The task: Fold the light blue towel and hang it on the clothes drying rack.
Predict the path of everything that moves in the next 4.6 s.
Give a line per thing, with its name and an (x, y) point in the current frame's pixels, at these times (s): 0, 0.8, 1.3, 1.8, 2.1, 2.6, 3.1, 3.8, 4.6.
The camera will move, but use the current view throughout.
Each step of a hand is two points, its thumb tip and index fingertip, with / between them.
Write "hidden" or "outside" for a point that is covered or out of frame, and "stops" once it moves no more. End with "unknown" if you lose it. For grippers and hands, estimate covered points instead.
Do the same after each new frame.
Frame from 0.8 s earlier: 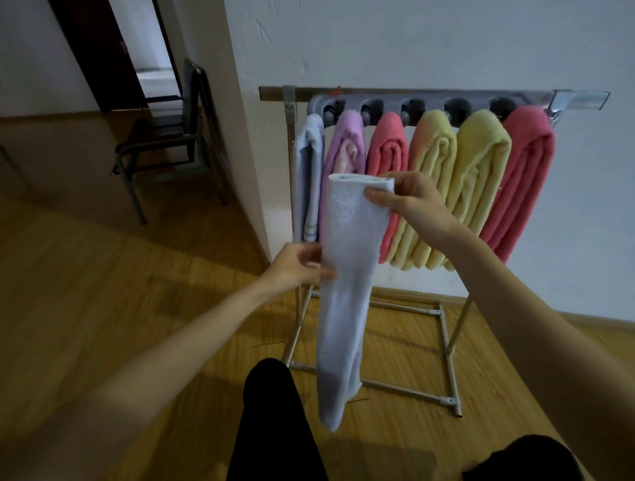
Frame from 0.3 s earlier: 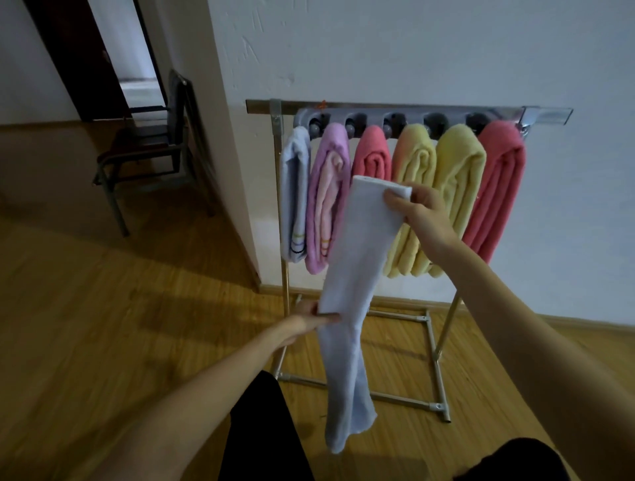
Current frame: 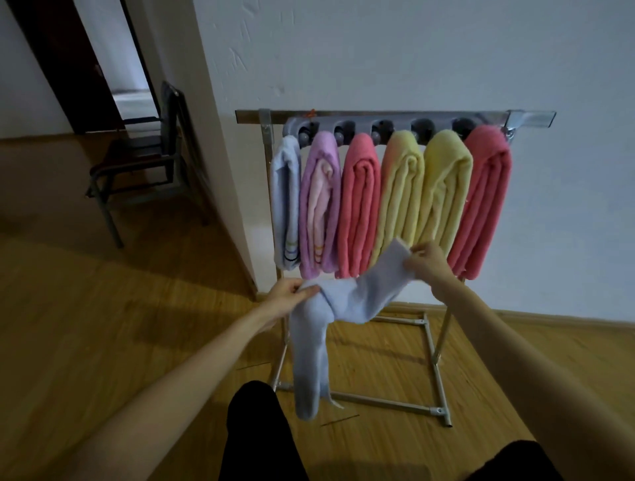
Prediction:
plain light blue towel: (332, 300) (310, 282) (312, 254) (297, 214) (291, 198) (269, 158) (275, 170) (287, 188) (290, 202)
left hand: (319, 286)/(312, 300) (328, 250)/(315, 262) (282, 258)/(291, 252) (256, 208)/(275, 210) (250, 175)/(257, 151) (228, 129)/(250, 95) (249, 152)/(266, 124) (257, 159)/(276, 142) (259, 215)/(253, 218)
right hand: (405, 260)/(405, 257) (317, 273)/(323, 278) (336, 228)/(350, 241) (334, 207)/(309, 217) (316, 165)/(297, 152) (301, 132)/(300, 114) (292, 157)/(296, 134) (310, 195)/(306, 188) (303, 202)/(299, 192)

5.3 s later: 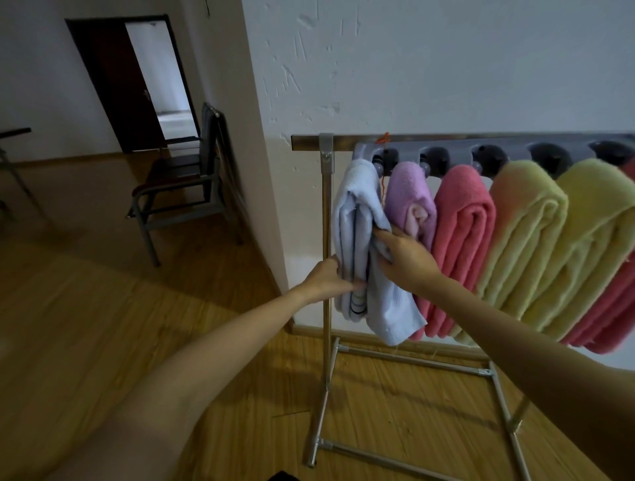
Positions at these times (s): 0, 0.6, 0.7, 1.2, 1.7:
plain light blue towel: (369, 248) (352, 237) (343, 236) (345, 225) (352, 234)
left hand: (368, 283)/(359, 271) (309, 255)/(300, 253) (301, 252)/(294, 250) (308, 253)/(302, 251) (328, 261)/(318, 260)
right hand: (378, 252)/(369, 229) (366, 262)/(359, 238) (353, 258)/(348, 233) (362, 254)/(361, 234) (373, 259)/(361, 247)

